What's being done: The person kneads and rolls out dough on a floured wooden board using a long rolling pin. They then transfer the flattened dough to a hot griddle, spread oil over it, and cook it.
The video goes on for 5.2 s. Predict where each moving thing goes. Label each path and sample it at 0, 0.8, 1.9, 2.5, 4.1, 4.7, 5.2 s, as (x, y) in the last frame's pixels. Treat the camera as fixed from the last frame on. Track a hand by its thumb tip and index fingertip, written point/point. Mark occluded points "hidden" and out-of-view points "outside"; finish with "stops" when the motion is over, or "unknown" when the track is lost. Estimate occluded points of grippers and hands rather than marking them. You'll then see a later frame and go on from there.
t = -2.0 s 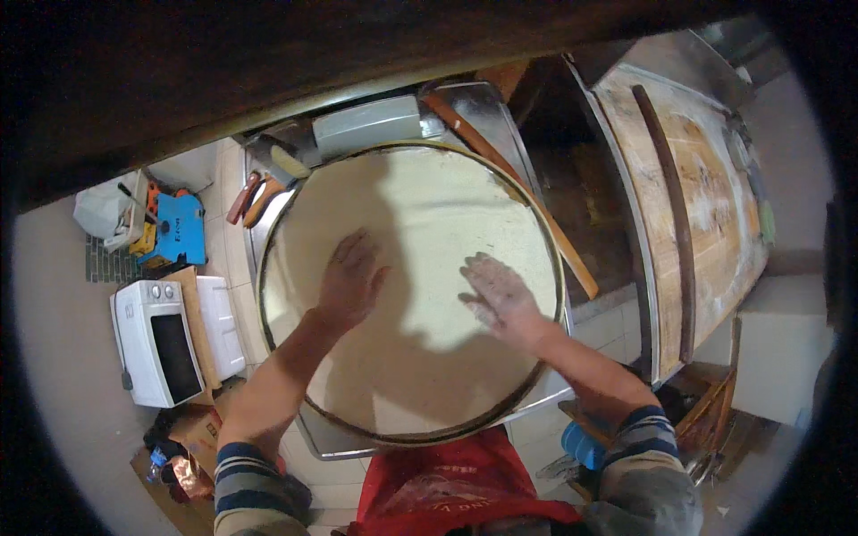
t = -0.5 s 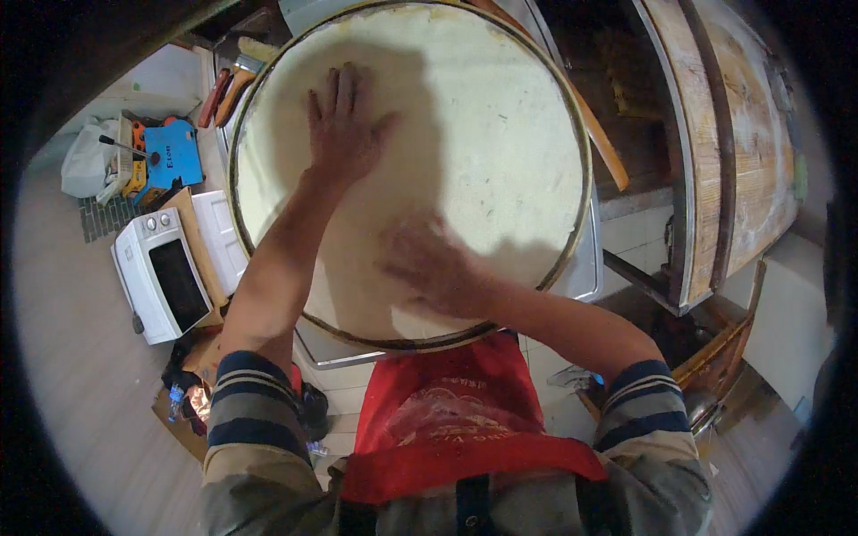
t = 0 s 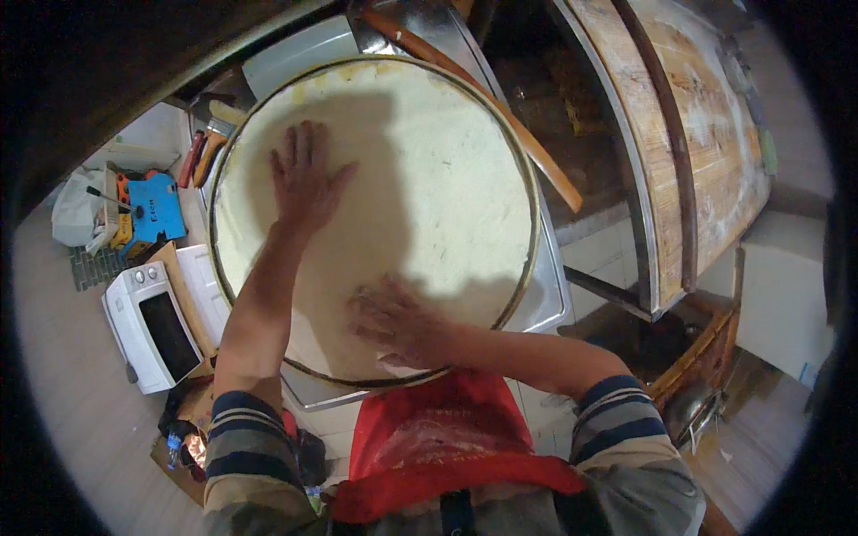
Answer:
long pointed wooden spatula: (493, 102) (530, 100) (490, 201) (429, 220) (651, 356) (621, 399) (631, 437)
left hand: (349, 167)/(323, 126) (368, 434)/(361, 431) (309, 392)/(311, 389) (314, 391)/(319, 392) (331, 392)/(335, 395) (333, 391)/(332, 392) (329, 395)/(326, 393)
right hand: (384, 364)/(357, 328) (570, 221)/(586, 220) (649, 292)/(654, 277) (596, 289)/(615, 262) (715, 375)/(724, 362) (707, 411)/(717, 393) (715, 436)/(730, 419)

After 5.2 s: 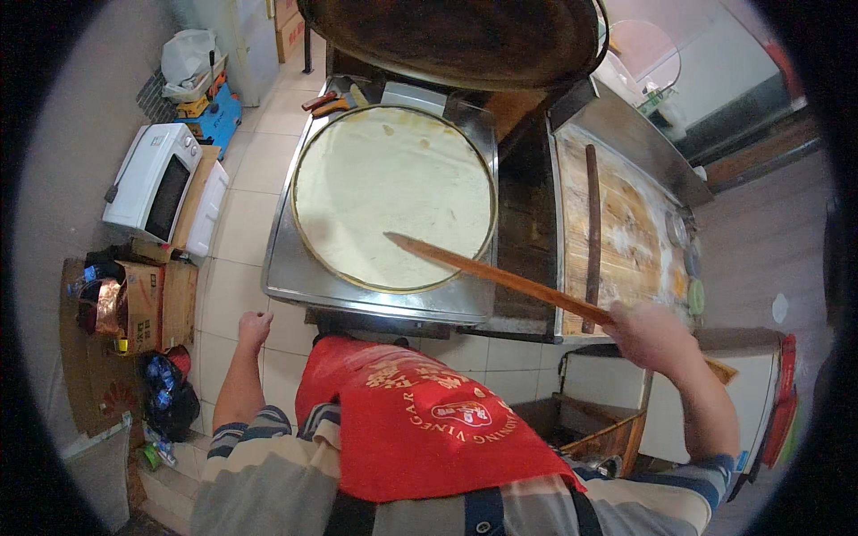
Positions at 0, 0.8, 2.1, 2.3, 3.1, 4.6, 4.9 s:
long pointed wooden spatula: (536, 289) (457, 240) (473, 183) (469, 176) (497, 250) (502, 208) (494, 214)
right hand: (606, 329)/(618, 326) (539, 272)/(556, 264) (544, 226)/(560, 225) (544, 214)/(561, 214) (576, 296)/(594, 298) (560, 264)/(575, 270) (568, 268)/(583, 268)

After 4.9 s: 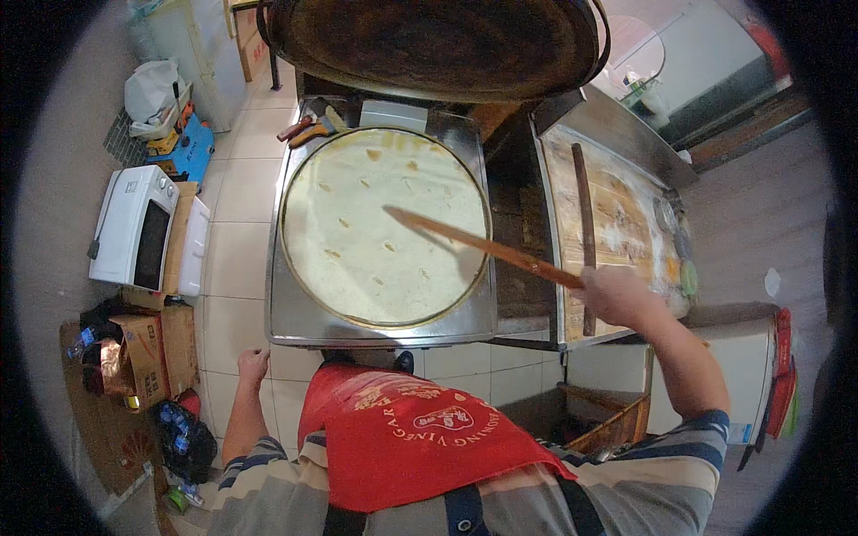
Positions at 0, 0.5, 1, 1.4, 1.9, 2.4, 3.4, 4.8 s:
long pointed wooden spatula: (496, 249) (502, 262) (505, 195) (466, 179) (475, 192) stops
steel oil bowl: hidden hidden hidden hidden (620, 468) (622, 478) (587, 416) (256, 296)
metal ladle: hidden hidden hidden hidden (623, 478) (606, 482) (601, 425) (465, 197)
left hand: (266, 351)/(263, 359) (245, 344)/(243, 347) (383, 327)/(375, 302) (402, 334)/(393, 307) (512, 386)/(509, 377) (591, 471)/(578, 462) (519, 423)/(515, 411) (234, 367)/(238, 365)
right hand: (572, 294)/(586, 290) (573, 333)/(589, 331) (516, 256)/(519, 259) (485, 219)/(492, 212) (537, 450)/(534, 448) (607, 510)/(601, 507) (630, 432)/(620, 429) (515, 233)/(503, 229)

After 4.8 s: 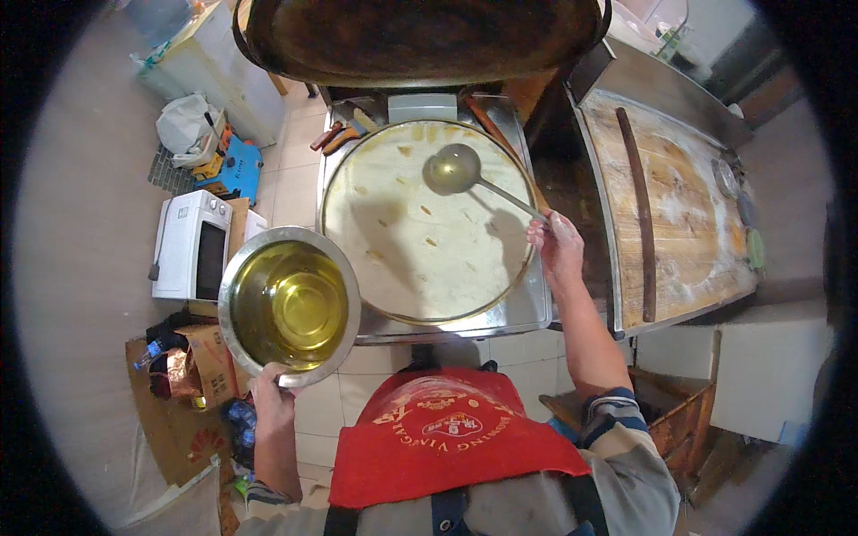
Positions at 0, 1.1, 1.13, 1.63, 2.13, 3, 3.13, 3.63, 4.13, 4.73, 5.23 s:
steel oil bowl: (288, 306) (290, 298) (292, 295) (353, 270) (512, 301) (710, 451) stops
metal ladle: (488, 185) (448, 225) (452, 229) (510, 266) (725, 456) (739, 489) (739, 489) hidden hidden hidden hidden
left hand: (280, 368)/(284, 366) (280, 356)/(286, 353) (282, 354)/(287, 352) (320, 317)/(318, 305) (451, 323)/(451, 306) (594, 392)/(587, 383) (529, 382)/(518, 373) (488, 379)/(468, 365) (290, 38)/(285, 68) outside outside
right hand: (555, 215)/(543, 211) (523, 238)/(511, 239) (524, 247)/(513, 247) (542, 318)/(541, 308) (583, 396)/(586, 382) (690, 467)/(687, 465) (692, 467)/(689, 465) (682, 485)/(674, 479) (638, 413)/(628, 419) (585, 437)/(581, 443) (556, 442)/(553, 445)

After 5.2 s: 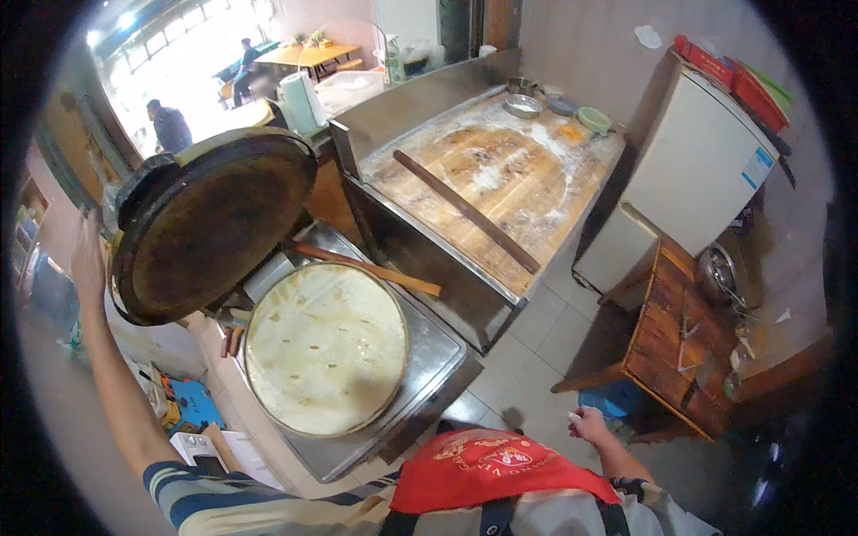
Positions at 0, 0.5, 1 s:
round metal griddle lid: (212, 225) (263, 279) (303, 343)
left hand: (88, 240)/(84, 218) (269, 365)/(247, 338) (398, 429)/(378, 418)
right hand: (567, 414)/(570, 418) (580, 441)/(584, 442) (625, 438)/(628, 442)

